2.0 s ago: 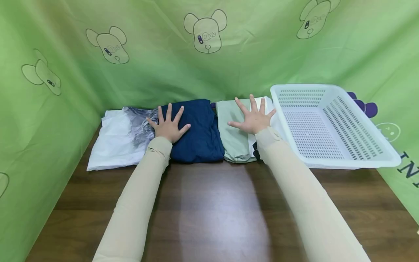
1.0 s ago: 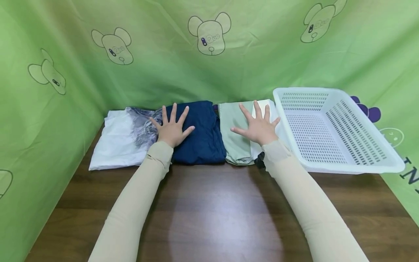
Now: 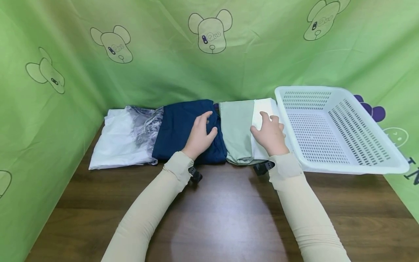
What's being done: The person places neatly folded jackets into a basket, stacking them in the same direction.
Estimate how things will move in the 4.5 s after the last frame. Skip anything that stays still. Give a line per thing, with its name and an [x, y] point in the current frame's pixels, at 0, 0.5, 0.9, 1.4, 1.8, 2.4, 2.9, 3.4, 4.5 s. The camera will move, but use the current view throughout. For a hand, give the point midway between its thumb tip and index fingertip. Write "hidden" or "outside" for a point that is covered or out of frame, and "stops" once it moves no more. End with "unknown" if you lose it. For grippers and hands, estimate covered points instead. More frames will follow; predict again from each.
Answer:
left hand: [225, 119] [236, 122] [237, 124] [238, 129] [242, 128] [238, 127] [241, 128] [242, 128] [243, 125]
right hand: [269, 119] [273, 126] [276, 127] [276, 126] [277, 126] [278, 126] [273, 127] [273, 125] [276, 119]

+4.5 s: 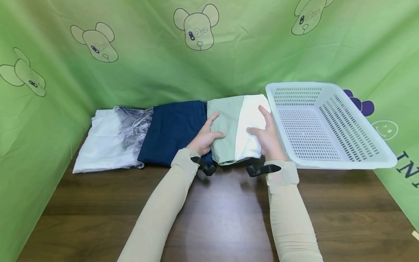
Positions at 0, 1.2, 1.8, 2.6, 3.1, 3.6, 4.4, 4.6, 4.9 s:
folded light green and white jacket: [239, 129] [253, 115] [290, 109] [322, 118] [323, 122] [318, 125] [311, 129] stops
left hand: [233, 123] [245, 106] [280, 97] [315, 108] [312, 116] [310, 124] [302, 130] [296, 131] [286, 131]
right hand: [266, 117] [286, 100] [327, 92] [361, 101] [357, 105] [344, 109] [332, 127] unknown

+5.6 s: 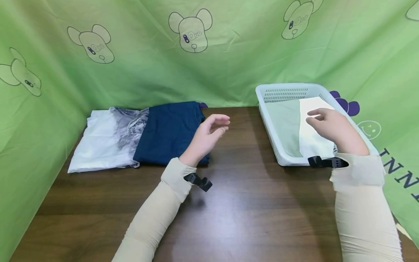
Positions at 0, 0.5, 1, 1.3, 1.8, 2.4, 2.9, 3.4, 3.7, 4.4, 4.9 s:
folded navy blue jacket: [174, 134] [174, 134] [174, 134] [174, 134] [174, 134] [176, 134] [178, 135] [181, 137] [183, 138] [188, 141] [189, 142]
left hand: [238, 123] [202, 116] [175, 113] [160, 116] [156, 124] [162, 129] [166, 130] [169, 130] [171, 130] [180, 132] [182, 132]
right hand: [319, 115] [292, 106] [245, 115] [231, 121] [222, 126] [219, 125] [214, 122] [214, 125] [216, 127] [221, 131] [221, 132]

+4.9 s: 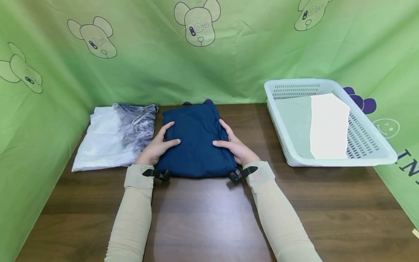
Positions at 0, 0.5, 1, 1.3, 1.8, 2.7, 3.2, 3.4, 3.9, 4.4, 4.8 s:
folded navy blue jacket: [195, 141] [195, 141] [195, 140] [196, 140] [196, 140] [202, 133] [213, 128] [221, 125] [248, 114] [287, 109] [310, 113]
right hand: [228, 130] [226, 130] [224, 132] [224, 133] [224, 132] [232, 123] [244, 117] [252, 114] [284, 103] [328, 98] [354, 102]

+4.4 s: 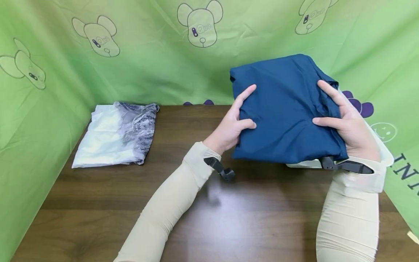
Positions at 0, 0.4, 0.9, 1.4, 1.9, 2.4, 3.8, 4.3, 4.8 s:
folded navy blue jacket: [286, 111] [309, 115] [321, 120] [320, 119] [322, 117] [317, 119] [323, 118] stops
left hand: [267, 106] [291, 111] [307, 116] [309, 120] [310, 128] [318, 136] [234, 127] [190, 114] [152, 109]
right hand: [327, 101] [351, 104] [361, 107] [360, 106] [356, 104] [344, 112] [304, 101] [250, 119] [216, 130]

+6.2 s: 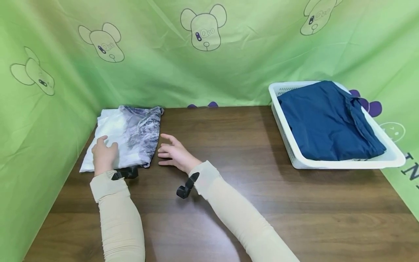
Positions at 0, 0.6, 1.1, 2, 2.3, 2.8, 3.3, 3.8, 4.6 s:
folded white and gray printed jacket: [124, 138] [132, 139] [141, 140] [158, 142] [163, 142] [170, 144] [176, 145] [179, 144] [184, 143]
left hand: [120, 139] [123, 144] [132, 151] [146, 139] [152, 137] [162, 134] [172, 135] [178, 134] [183, 136]
right hand: [172, 141] [173, 142] [180, 143] [198, 141] [204, 136] [205, 132] [203, 136] [207, 138] [210, 138]

